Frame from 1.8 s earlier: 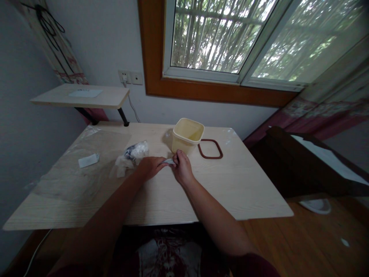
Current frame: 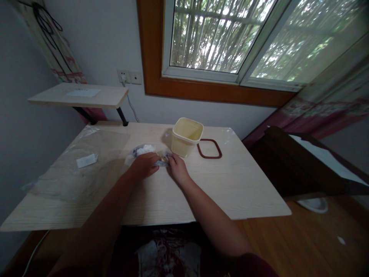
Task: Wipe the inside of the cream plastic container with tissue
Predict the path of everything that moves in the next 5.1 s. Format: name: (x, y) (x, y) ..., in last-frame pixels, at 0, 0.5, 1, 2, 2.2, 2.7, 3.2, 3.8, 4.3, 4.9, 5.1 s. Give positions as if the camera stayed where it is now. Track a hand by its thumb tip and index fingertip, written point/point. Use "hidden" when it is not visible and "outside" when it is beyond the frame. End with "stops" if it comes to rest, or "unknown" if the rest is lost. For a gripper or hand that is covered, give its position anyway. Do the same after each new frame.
clear plastic bag of crumpled tissues: (143, 153) (151, 153) (154, 155) (160, 149) (160, 149) stops
left hand: (156, 165)/(160, 162) (151, 161)/(158, 159) (156, 160)/(162, 156) (160, 159)/(160, 159) (158, 156)/(157, 157) (153, 153)/(153, 155) (163, 164)/(164, 158) (159, 156)/(155, 158) (153, 153)/(151, 148) (153, 157)/(158, 153) (158, 157)/(159, 154)
right hand: (168, 156)/(167, 160) (154, 174)/(160, 178) (156, 168)/(158, 176) (164, 157)/(163, 161) (163, 157)/(161, 160) (163, 157)/(163, 159) (165, 157)/(166, 160) (164, 158)/(163, 158) (165, 158)/(167, 158) stops

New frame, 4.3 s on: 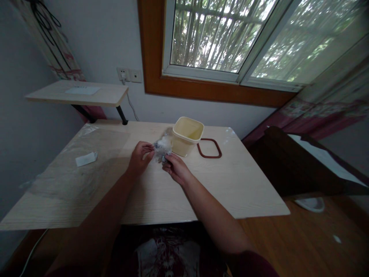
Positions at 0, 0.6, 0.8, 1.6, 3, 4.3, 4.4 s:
left hand: (154, 152)/(151, 147) (153, 157)/(158, 152) (158, 156)/(159, 154) (162, 161)/(163, 156) (161, 161)/(159, 157) stops

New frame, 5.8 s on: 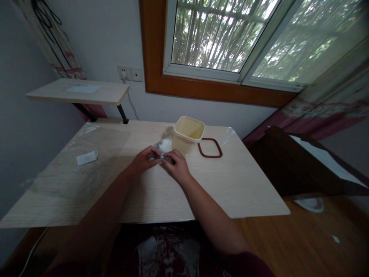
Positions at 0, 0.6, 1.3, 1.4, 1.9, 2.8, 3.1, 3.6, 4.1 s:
left hand: (160, 162)/(158, 156) (161, 163)/(159, 157) (162, 161)/(159, 156) (163, 162)/(160, 155) (152, 155)/(156, 152) (161, 159)/(161, 157) (161, 158)/(161, 156) (162, 160)/(163, 158) (163, 159)/(166, 155)
right hand: (162, 160)/(162, 157) (164, 161)/(165, 159) (165, 159)/(162, 154) (166, 159)/(163, 155) (170, 156)/(171, 153) (165, 159)/(166, 156) (163, 159)/(166, 156) (167, 159)/(168, 158) (167, 158)/(169, 158)

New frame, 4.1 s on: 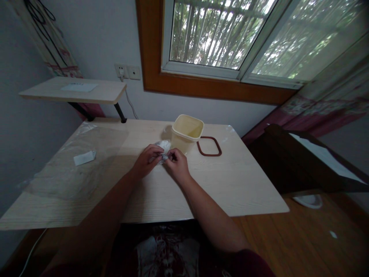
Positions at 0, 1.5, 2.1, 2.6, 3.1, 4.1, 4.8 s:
clear plastic bag of crumpled tissues: (161, 151) (159, 154) (154, 156) (154, 158) stops
left hand: (161, 158)/(165, 154) (156, 152)/(157, 153) (145, 145)/(145, 146) (140, 140)/(145, 140) (151, 146)/(149, 149) (135, 140)/(135, 135) (152, 150)/(154, 149)
right hand: (166, 158)/(168, 157) (158, 162)/(160, 154) (158, 160)/(161, 163) (161, 159)/(164, 161) (161, 160)/(163, 162) (162, 159)/(164, 161) (165, 157)/(167, 158)

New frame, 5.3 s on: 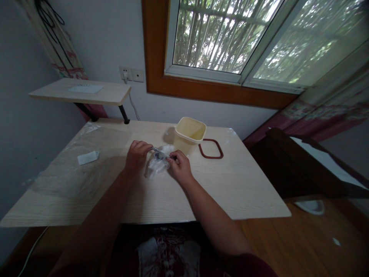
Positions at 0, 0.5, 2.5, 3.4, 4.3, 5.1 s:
clear plastic bag of crumpled tissues: (159, 160) (157, 157) (157, 162) (165, 162) (233, 150) (234, 146)
right hand: (168, 158)/(169, 159) (161, 163)/(166, 147) (168, 158)/(167, 153) (179, 158)/(175, 155) (242, 147)/(246, 140) (227, 152)/(229, 146)

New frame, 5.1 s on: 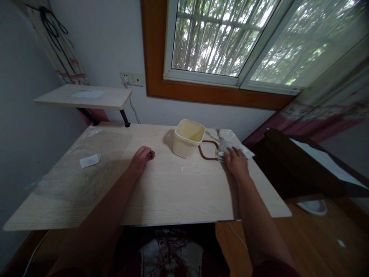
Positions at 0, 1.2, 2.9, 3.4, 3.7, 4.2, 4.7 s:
folded white tissue: (90, 161) (90, 161) (97, 158) (141, 161) (171, 168) (187, 169) (192, 165)
left hand: (151, 149)/(151, 152) (153, 149)/(152, 152) (101, 162)/(98, 162) (135, 156)/(133, 156) (166, 164)/(163, 165) (184, 165)/(181, 165) (175, 158)/(174, 160)
right hand: (226, 154)/(228, 148) (193, 166)/(190, 166) (194, 167)/(190, 165) (194, 166)/(190, 165) (193, 167)/(189, 167) (191, 169)/(189, 170) (196, 165)/(195, 167)

